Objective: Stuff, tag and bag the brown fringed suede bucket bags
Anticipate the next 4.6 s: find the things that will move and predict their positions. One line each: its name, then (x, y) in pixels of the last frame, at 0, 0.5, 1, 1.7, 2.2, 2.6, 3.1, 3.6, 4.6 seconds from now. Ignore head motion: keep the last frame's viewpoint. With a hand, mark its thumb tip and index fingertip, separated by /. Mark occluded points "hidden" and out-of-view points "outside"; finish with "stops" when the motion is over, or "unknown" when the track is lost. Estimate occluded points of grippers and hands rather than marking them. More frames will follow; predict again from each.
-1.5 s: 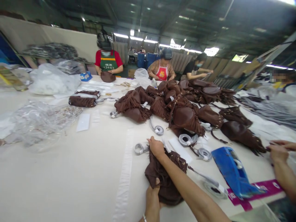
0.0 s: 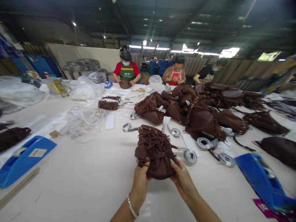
brown fringed suede bucket bag: (155, 152) (147, 166) (148, 165) (148, 160) (148, 155) (148, 156) (146, 152) (146, 151) (146, 147)
left hand: (150, 161)/(150, 156) (138, 168)/(141, 171) (139, 177)/(137, 185) (156, 178)/(156, 165) unknown
right hand: (172, 163)/(171, 157) (160, 171)/(163, 167) (160, 167)/(163, 163) (159, 139)/(158, 140) (157, 137)/(156, 139) (147, 139)/(147, 136) (151, 139)/(154, 138) (153, 137)/(156, 140) (158, 137)/(152, 137)

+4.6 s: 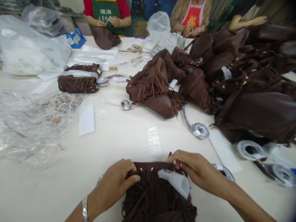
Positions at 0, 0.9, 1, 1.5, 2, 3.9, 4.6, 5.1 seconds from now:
brown fringed suede bucket bag: (157, 196) (148, 187) (148, 186) (161, 192) (162, 190) (157, 196) (159, 192) (164, 212)
left hand: (136, 175)/(133, 177) (133, 177)/(137, 160) (135, 176)/(141, 165) (135, 178)/(139, 178) (136, 177)/(137, 177) unknown
right hand: (181, 164)/(167, 165) (157, 181)/(160, 184) (156, 176)/(159, 181) (141, 172)/(137, 169) (138, 174)/(137, 170) (148, 178)/(144, 172) (157, 168)/(155, 168) (171, 177)/(162, 171)

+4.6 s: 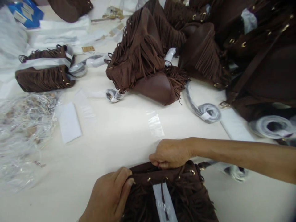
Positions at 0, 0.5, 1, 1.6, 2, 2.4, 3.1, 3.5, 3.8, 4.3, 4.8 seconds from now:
brown fringed suede bucket bag: (166, 197) (174, 219) outside outside (157, 218) (162, 214) (167, 219) (167, 215) (165, 218) (163, 213) (168, 213)
left hand: (130, 181)/(132, 181) (142, 183)/(146, 183) (152, 182)/(153, 185) (151, 181)/(149, 193) (145, 194)/(150, 187) (143, 197)/(154, 195) (142, 190)/(152, 189) (129, 205)/(132, 187) (128, 208)/(130, 200) (122, 209)/(124, 214) (132, 207)/(136, 204)
right hand: (161, 167)/(159, 167) (179, 177)/(168, 171) (178, 193)/(170, 179) (178, 208)/(164, 201) (180, 210)/(165, 208) (171, 193)/(161, 196) (174, 204)/(177, 212) (166, 208)/(163, 198) (152, 198)/(154, 198) (156, 196)/(158, 202) (150, 192)/(151, 196)

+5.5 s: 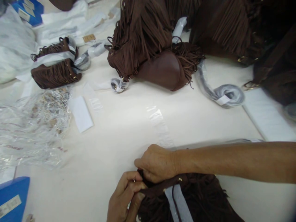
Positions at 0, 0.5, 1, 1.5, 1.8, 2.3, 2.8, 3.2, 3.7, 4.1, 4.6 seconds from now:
brown fringed suede bucket bag: (183, 200) (184, 199) (179, 196) (177, 195) (185, 201) (195, 214) (203, 220) (204, 213) outside (198, 216) (199, 206)
left hand: (142, 193)/(145, 194) (141, 197)/(145, 199) (141, 196)/(144, 189) (142, 196)/(139, 192) (143, 192)/(142, 185) (157, 182)/(162, 180) (190, 179)/(191, 174) (188, 173)/(185, 180) (172, 194)/(188, 178) (186, 198)/(197, 190) (183, 197)/(193, 195)
right hand: (145, 174)/(143, 170) (153, 166)/(150, 165) (158, 173)/(157, 168) (167, 169)/(166, 169) (169, 162)/(167, 159) (204, 174)/(190, 171) (215, 180)/(208, 175) (219, 176)/(217, 178) (216, 196)/(201, 182) (190, 177)/(185, 175) (191, 175)/(185, 173)

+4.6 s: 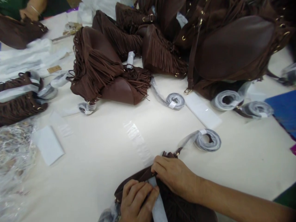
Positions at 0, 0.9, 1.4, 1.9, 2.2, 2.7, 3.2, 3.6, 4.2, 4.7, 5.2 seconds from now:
brown fringed suede bucket bag: (164, 199) (163, 200) (164, 196) (163, 197) (163, 200) (161, 203) (162, 203) (161, 197) (160, 196) outside (166, 219)
left hand: (149, 196)/(158, 191) (150, 199)/(156, 194) (147, 179)/(147, 169) (149, 176)/(152, 179) (149, 176)/(152, 175) (151, 181)/(153, 179) (140, 204)/(139, 200) (140, 204)/(138, 202) (135, 187)/(133, 185) (146, 221)/(136, 199) (157, 215)/(144, 197)
right hand: (159, 174)/(154, 173) (159, 173)/(154, 174) (177, 165)/(171, 163) (178, 165)/(174, 169) (177, 162)/(169, 161) (166, 175)/(167, 168) (182, 193)/(186, 182) (183, 180)/(182, 176) (177, 163)/(178, 159) (178, 193)/(167, 175) (176, 197)/(168, 179)

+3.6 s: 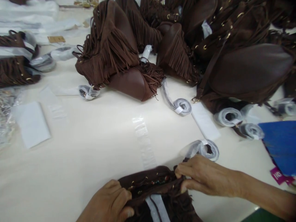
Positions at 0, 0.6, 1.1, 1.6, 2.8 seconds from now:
brown fringed suede bucket bag: (158, 202) (154, 200) outside outside outside
left hand: (135, 207)/(133, 204) (128, 187)/(126, 185) outside/(133, 201) (148, 219)/(139, 200) outside
right hand: (183, 187)/(181, 183) (176, 168)/(176, 164) (176, 200)/(168, 180) (169, 203)/(165, 184) outside

